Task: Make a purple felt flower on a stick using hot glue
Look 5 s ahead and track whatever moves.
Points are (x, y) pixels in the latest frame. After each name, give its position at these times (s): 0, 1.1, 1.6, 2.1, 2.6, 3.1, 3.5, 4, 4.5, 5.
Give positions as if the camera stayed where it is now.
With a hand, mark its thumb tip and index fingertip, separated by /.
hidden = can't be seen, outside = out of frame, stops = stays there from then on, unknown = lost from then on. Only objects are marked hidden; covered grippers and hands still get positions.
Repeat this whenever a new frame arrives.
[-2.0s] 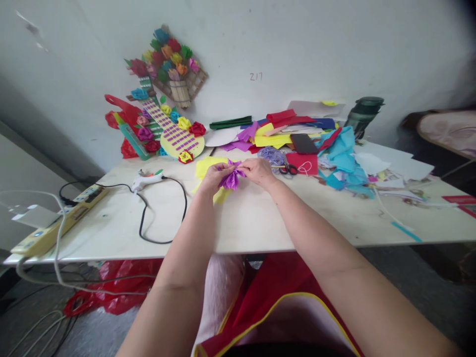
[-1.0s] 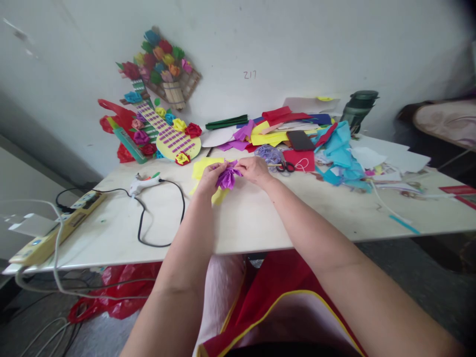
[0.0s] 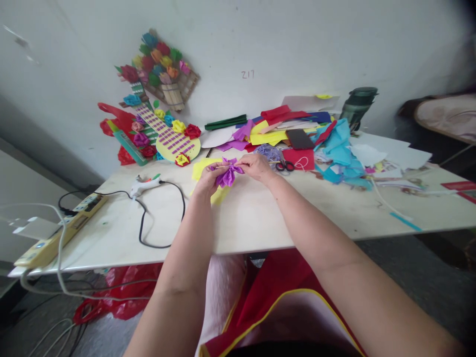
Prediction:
purple paper flower: (227, 173) (223, 168) (221, 167) (225, 168) (233, 169) (234, 171) (237, 175) (238, 179) stops
thin wooden stick: (239, 165) (241, 162) (245, 158) (242, 152) (241, 150) (239, 151) (238, 151) (237, 153) (232, 157) (237, 162)
left hand: (230, 169)/(228, 164) (224, 164)/(221, 161) (221, 162)/(218, 160) (226, 162)/(222, 159) (232, 163)/(228, 161) (225, 159)/(223, 155) (228, 165)/(229, 161) (232, 171)/(235, 168) (238, 172)/(233, 177) (235, 171)/(232, 176)
right hand: (237, 165)/(233, 166) (244, 162)/(242, 162) (248, 161)/(253, 167) (237, 160)/(242, 166) (241, 160)/(245, 164) (242, 161)/(246, 165) (242, 162)/(243, 164) (240, 164)/(241, 165) (236, 168)/(238, 169) (238, 158)/(241, 166)

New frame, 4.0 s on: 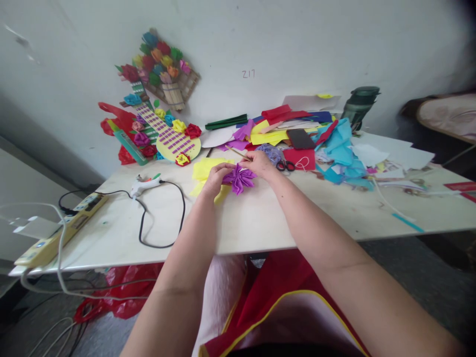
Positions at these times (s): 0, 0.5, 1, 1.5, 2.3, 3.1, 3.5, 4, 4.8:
thin wooden stick: (237, 153) (233, 157) (238, 162) (241, 164) (237, 166) stops
right hand: (240, 164)/(242, 165) (236, 168)/(239, 169) (238, 158)/(241, 165) (240, 166)/(236, 167) (239, 168)/(233, 167) stops

